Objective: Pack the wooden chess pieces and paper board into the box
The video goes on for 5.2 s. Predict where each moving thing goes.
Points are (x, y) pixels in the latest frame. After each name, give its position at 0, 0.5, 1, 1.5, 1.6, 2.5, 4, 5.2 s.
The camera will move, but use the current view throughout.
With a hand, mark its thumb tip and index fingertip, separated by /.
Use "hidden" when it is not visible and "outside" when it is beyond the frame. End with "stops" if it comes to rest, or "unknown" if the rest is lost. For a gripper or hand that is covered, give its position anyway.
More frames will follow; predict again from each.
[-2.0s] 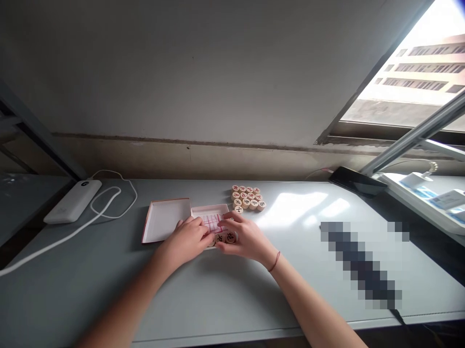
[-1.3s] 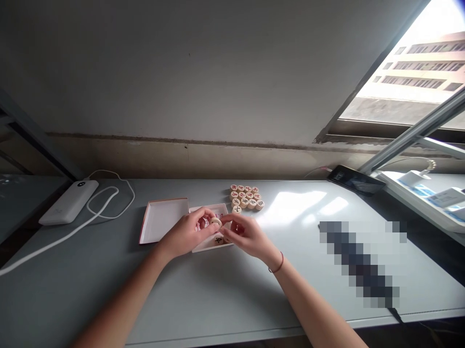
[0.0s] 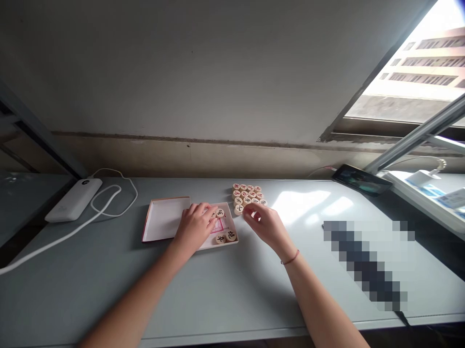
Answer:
round wooden chess piece: (219, 213) (223, 216) (241, 210) (248, 213) (248, 212) hidden (249, 209) (249, 209)
round wooden chess piece: hidden hidden hidden hidden hidden (231, 216) (257, 213) hidden
round wooden chess piece: (221, 239) (221, 239) (221, 239) (221, 239) (221, 239) hidden hidden (241, 230)
left hand: (213, 218)/(218, 210) (223, 219)/(225, 217) (230, 220)/(232, 214) (213, 218)/(216, 215) (212, 218)/(215, 215) (229, 223)/(232, 209) (233, 241)/(234, 232) (237, 239)/(237, 225)
right hand: (246, 213)/(245, 218) (233, 220)/(229, 218) (244, 213)/(242, 211) (251, 216)/(249, 211) (252, 217)/(251, 211) (235, 217)/(234, 222) (260, 210)/(264, 214) (243, 224)/(244, 232)

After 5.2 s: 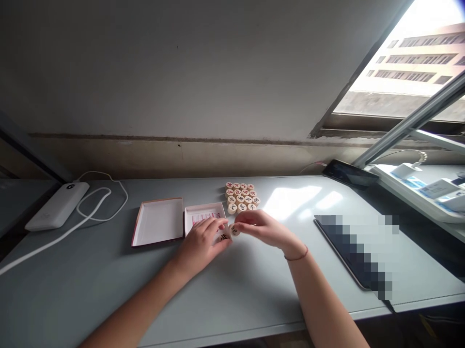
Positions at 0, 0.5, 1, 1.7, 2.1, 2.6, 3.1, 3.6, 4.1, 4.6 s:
white cardboard box tray: (206, 222) (206, 222) (206, 222) (206, 222) (199, 224) (201, 219) (204, 209) stops
folded paper chess board with red lines: (205, 217) (205, 217) (205, 217) (205, 217) (199, 222) (236, 212) (250, 231) (256, 230) stops
round wooden chess piece: (235, 230) (258, 211) hidden hidden hidden hidden hidden hidden hidden hidden
round wooden chess piece: (224, 237) (225, 236) (229, 222) (257, 206) (260, 209) stops
left hand: (230, 240)/(230, 225) (225, 244)/(224, 240) (223, 226)/(224, 221) (191, 229)/(183, 220) (192, 244)/(192, 241) (189, 239)/(186, 243) (190, 227)/(187, 227) (207, 242)/(203, 248) stops
right hand: (235, 224)/(236, 232) (261, 209)/(266, 216) (231, 223)/(234, 231) (254, 200)/(260, 214) (209, 217)/(209, 216) (240, 202)/(240, 203) (258, 220)/(258, 218) (216, 235)/(219, 242) (217, 236)/(222, 244) (218, 237)/(224, 245)

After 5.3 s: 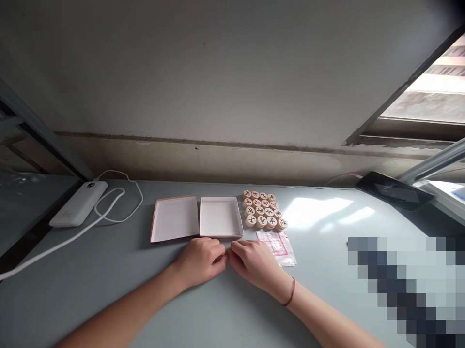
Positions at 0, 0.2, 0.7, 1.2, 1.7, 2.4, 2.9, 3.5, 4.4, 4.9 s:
white cardboard box tray: (221, 217) (221, 217) (221, 217) (218, 224) (219, 243) (222, 248) (228, 260) (229, 266) stops
folded paper chess board with red lines: (277, 247) (277, 247) (271, 246) (266, 247) (217, 246) (217, 247) (226, 265) stops
round wooden chess piece: hidden (247, 194) (247, 194) (247, 194) (247, 194) (247, 194) (248, 194) (230, 203) (214, 240) hidden
left hand: (220, 255)/(215, 263) (221, 254)/(214, 263) (213, 234)/(218, 231) (205, 242)/(207, 250) (204, 231)/(210, 223) (201, 232)/(213, 224) (203, 241)/(214, 233) (214, 239)/(215, 218) (203, 240)/(218, 227) (217, 242)/(223, 227)
right hand: (234, 251)/(241, 261) (233, 251)/(241, 262) (278, 257)/(283, 255) (282, 256)/(292, 256) (226, 258)/(221, 256) (217, 283)/(218, 255) (246, 193)/(247, 187) (223, 205)/(224, 199) (218, 246)/(215, 240) (236, 229)/(231, 225)

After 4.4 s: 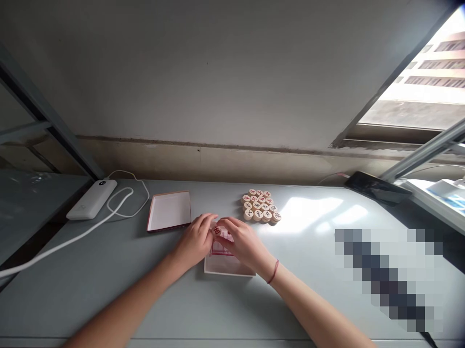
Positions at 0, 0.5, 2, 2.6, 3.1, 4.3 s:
round wooden chess piece: hidden hidden (237, 223) (223, 231) stops
round wooden chess piece: hidden hidden hidden hidden (259, 193) (233, 234)
left hand: (207, 229)/(220, 218) (219, 232)/(224, 219) (222, 234)/(224, 235) (215, 236)/(227, 222) (220, 232)/(228, 226) (235, 235)/(236, 239)
right hand: (220, 235)/(217, 230) (236, 220)/(231, 217) (237, 229)/(231, 223) (227, 235)/(224, 234) (258, 192)/(258, 188) (247, 219)/(245, 213)

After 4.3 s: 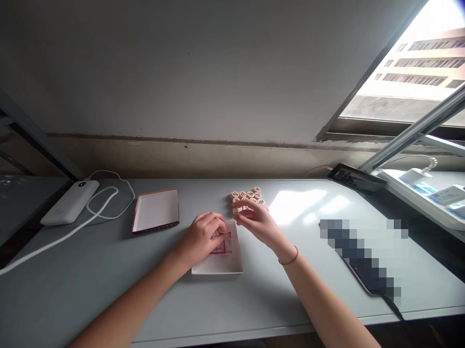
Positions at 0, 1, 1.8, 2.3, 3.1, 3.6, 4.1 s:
round wooden chess piece: hidden (256, 191) (244, 186) (237, 213) (229, 225) stops
round wooden chess piece: hidden hidden hidden hidden hidden (234, 194) (212, 211)
left hand: (223, 231)/(223, 235) (216, 236)/(221, 223) (223, 227)/(226, 209) (226, 230)/(230, 226) (216, 233)/(219, 224) (218, 232)/(219, 222) (214, 219)/(216, 203)
right hand: (233, 215)/(232, 209) (230, 216)/(230, 216) (241, 185)/(241, 188) (233, 212)/(235, 210) (232, 230)/(230, 232) (233, 196)/(232, 194) (208, 214)/(208, 211)

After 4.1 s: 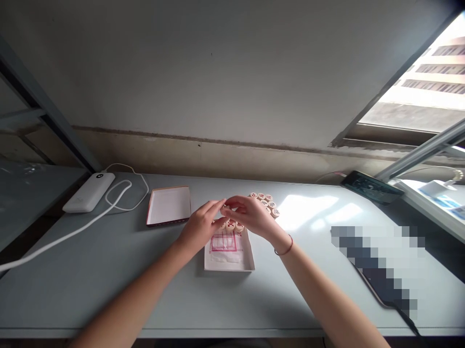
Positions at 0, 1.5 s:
left hand: (227, 217)/(229, 202) (221, 245)/(232, 248)
right hand: (223, 212)/(222, 209) (235, 218)/(232, 216)

